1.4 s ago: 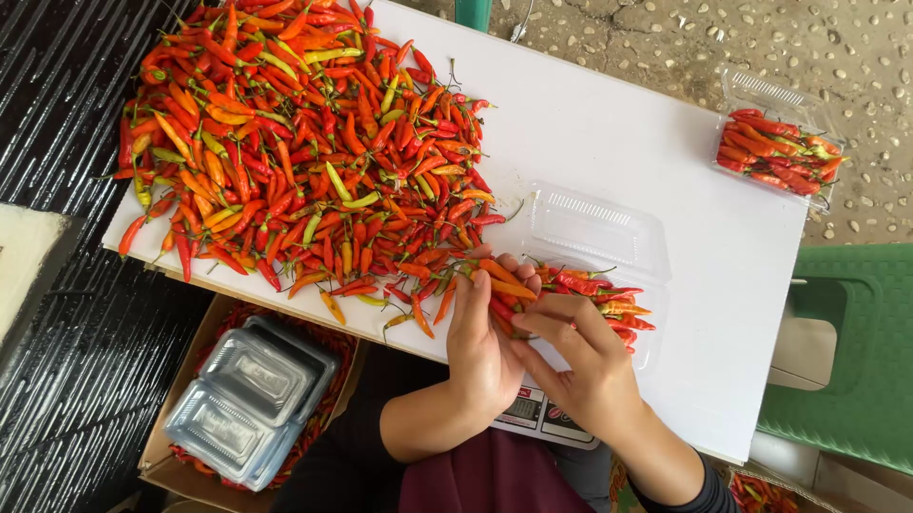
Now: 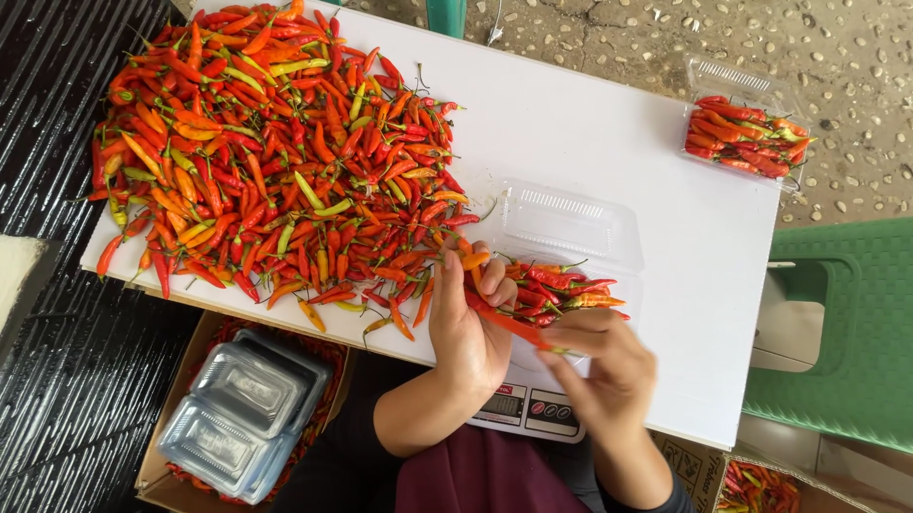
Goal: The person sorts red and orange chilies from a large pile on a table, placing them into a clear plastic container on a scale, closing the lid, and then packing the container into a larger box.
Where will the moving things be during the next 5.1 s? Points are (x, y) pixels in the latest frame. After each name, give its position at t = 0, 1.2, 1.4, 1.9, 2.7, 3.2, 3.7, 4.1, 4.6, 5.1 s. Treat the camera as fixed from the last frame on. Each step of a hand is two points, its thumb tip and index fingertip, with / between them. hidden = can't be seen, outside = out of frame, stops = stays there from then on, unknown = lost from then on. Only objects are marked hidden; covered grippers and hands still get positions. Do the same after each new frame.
handful of chilies: (478, 278) (433, 275) (434, 275) (433, 275) (445, 266) (539, 310) (472, 253) (453, 245) (436, 260) (328, 324)
long red-orange chili: (511, 325) (630, 287) (619, 294) (591, 289) (595, 292) hidden hidden hidden hidden hidden
pale orange chili: hidden hidden hidden hidden hidden (562, 310) (601, 305) (585, 311) stops
orange chili: hidden hidden hidden hidden hidden hidden (486, 249) (464, 240) (446, 254) (336, 315)
left hand: (446, 254)/(462, 246) (408, 254)/(418, 238) (411, 253)/(420, 241) (408, 252)/(417, 240) (431, 256)/(438, 236) (566, 325)/(557, 302) (484, 254)/(482, 241) (459, 248)/(454, 234) (444, 262)/(438, 245) (334, 329)/(329, 312)
right hand: (539, 349)/(545, 340) (656, 289)/(672, 281) (639, 296)/(650, 286) (617, 296)/(615, 290) (684, 288)/(706, 283) (558, 346)/(580, 320) (615, 315)/(629, 312) (602, 315)/(603, 310) (612, 322)/(610, 318) (387, 470)/(375, 452)

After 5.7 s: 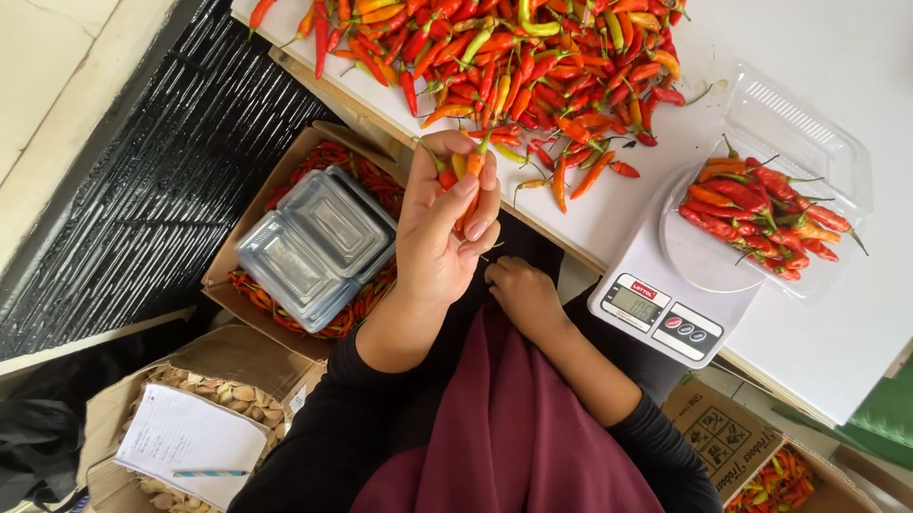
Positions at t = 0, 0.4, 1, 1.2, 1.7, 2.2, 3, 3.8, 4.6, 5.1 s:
handful of chilies: (459, 174) (513, 172) (745, 144) (837, 90) (830, 72) outside (909, 121) outside outside outside
small red chili: (539, 289) (522, 305) (847, 271) (846, 240) (868, 244) hidden hidden hidden hidden hidden
orange chili: (474, 165) (529, 165) (777, 150) (883, 91) (857, 78) (845, 152) (831, 241) (786, 250) (759, 247) (766, 252)
yellow-green chili: (458, 165) (513, 164) (750, 138) (847, 80) (833, 63) hidden hidden hidden hidden hidden
left hand: (475, 180)/(468, 149) (525, 177)/(522, 148) (762, 162)/(770, 136) (858, 112)/(872, 91) (847, 84)/(851, 71) (891, 177)/outside (893, 143)/(906, 109) (896, 153)/outside (901, 150)/outside (907, 167)/outside
right hand: (494, 287)/(494, 282) (519, 318)/(514, 323) (875, 264)/(903, 271) (859, 242)/(887, 236) (868, 246)/(869, 240) outside (862, 251)/(881, 265) (813, 266)/(815, 273) (783, 256)/(802, 259) (911, 187)/outside

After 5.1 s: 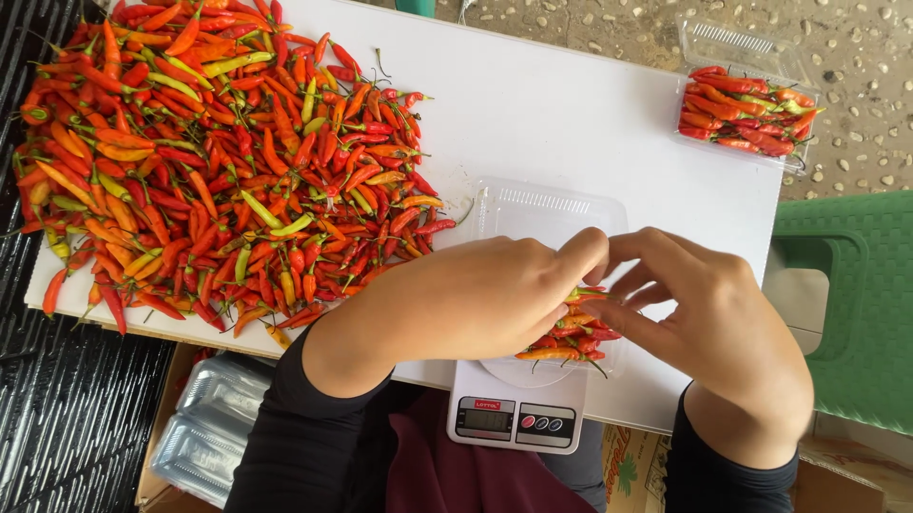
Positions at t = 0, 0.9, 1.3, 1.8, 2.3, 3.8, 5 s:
handful of chilies: (578, 295) (587, 260) (588, 258) (598, 241) (565, 270) (560, 250) hidden
yellow-green chili: hidden hidden hidden hidden hidden (588, 278) (532, 315)
slender red chili: hidden hidden hidden hidden hidden (560, 250) (572, 271)
left hand: (566, 307)/(574, 277) (580, 284)/(574, 248) (591, 270)/(579, 234) (595, 250)/(597, 226) (561, 278)/(572, 260) (538, 267)/(547, 254) (542, 287)/(553, 271)
right hand: (592, 307)/(597, 273) (572, 313)/(592, 266) (579, 301)/(564, 250) (568, 282)/(574, 248) (586, 308)/(592, 294) (622, 283)/(624, 281) (581, 311)/(583, 275)

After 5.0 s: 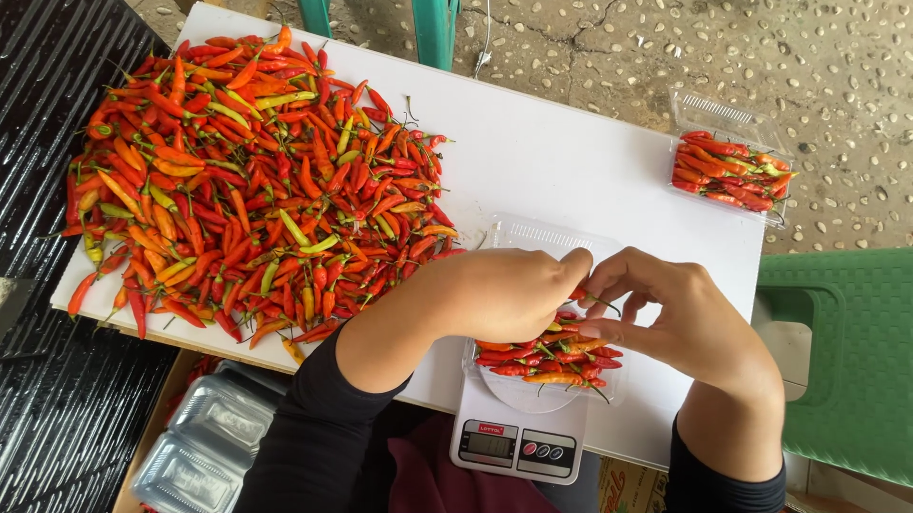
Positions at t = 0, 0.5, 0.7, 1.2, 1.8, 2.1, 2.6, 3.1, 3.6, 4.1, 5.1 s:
clear plastic clamshell container: (546, 346) (546, 346) (546, 346) (546, 346) (546, 346) (546, 346) (546, 346) (546, 346) (558, 382) (552, 373) (739, 355)
slender red chili: (578, 294) (600, 301) (608, 305) (606, 294) (586, 256) hidden hidden hidden hidden hidden hidden
left hand: (551, 307)/(560, 293) (560, 310)/(540, 303) (541, 310)/(538, 314) (557, 306)/(566, 278) (596, 276)/(615, 238) (438, 203)/(488, 192) (408, 239)/(450, 230) (505, 300)/(491, 225) (480, 360)/(516, 321) (500, 356)/(490, 324) (656, 354)/(643, 270)
right hand: (585, 331)/(588, 297) (636, 312)/(638, 308) (645, 311)/(648, 316) (644, 300)/(647, 305) (599, 259)/(607, 240) (654, 251)/(665, 206) (662, 283)/(663, 257) (666, 267)/(663, 234) (687, 370)/(614, 337) (600, 371)/(641, 329) (736, 336)/(737, 301)

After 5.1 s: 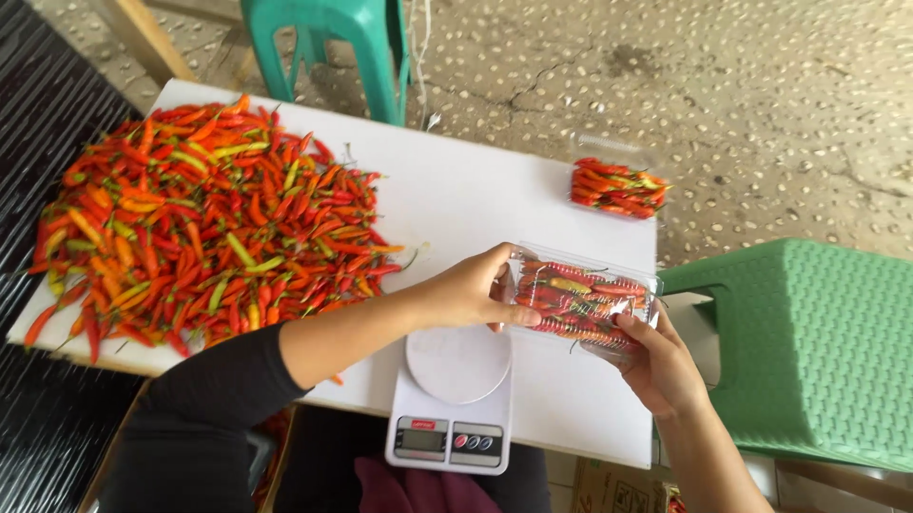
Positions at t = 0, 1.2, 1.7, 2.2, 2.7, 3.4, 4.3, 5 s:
clear plastic clamshell container: (579, 301) (777, 237) (688, 181) (651, 166) (654, 162) (649, 167) (640, 171) (639, 172)
clear plastic clamshell container: (618, 182) (626, 188) (609, 193) (623, 200) (623, 201) (611, 205) stops
left hand: (539, 322)/(534, 261) (637, 129)/(636, 146) (590, 205)/(614, 190) (596, 208)/(620, 194) (585, 199)/(604, 189) (576, 189)/(587, 177) (587, 171)/(580, 157) (585, 172)/(579, 168)
right hand: (623, 315)/(625, 287) (825, 251)/(793, 239) (745, 182)/(716, 193) (701, 162)/(679, 178) (706, 152)/(684, 167) (699, 156)/(681, 171) (676, 171)/(671, 184) (678, 171)/(675, 182)

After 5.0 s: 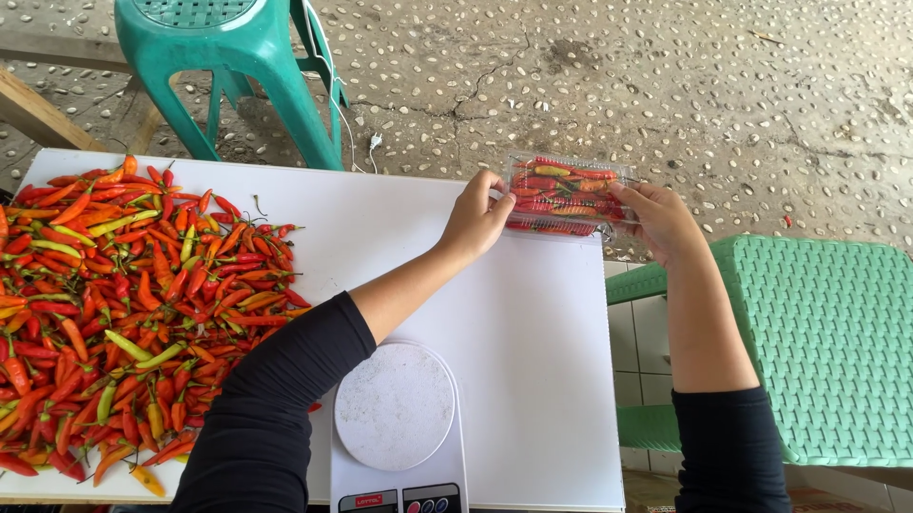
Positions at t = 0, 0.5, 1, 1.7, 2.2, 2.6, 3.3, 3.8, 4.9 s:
left hand: (510, 196)/(505, 192) (509, 196)/(502, 192) (510, 196)/(502, 187) (503, 181)/(503, 193) (487, 215)/(482, 217) (384, 379)/(384, 338) outside outside outside
right hand: (609, 183)/(608, 193) (608, 183)/(609, 190) (614, 181)/(615, 184) (638, 185)/(618, 190) (659, 205)/(662, 198) (482, 298)/(473, 284) outside outside outside

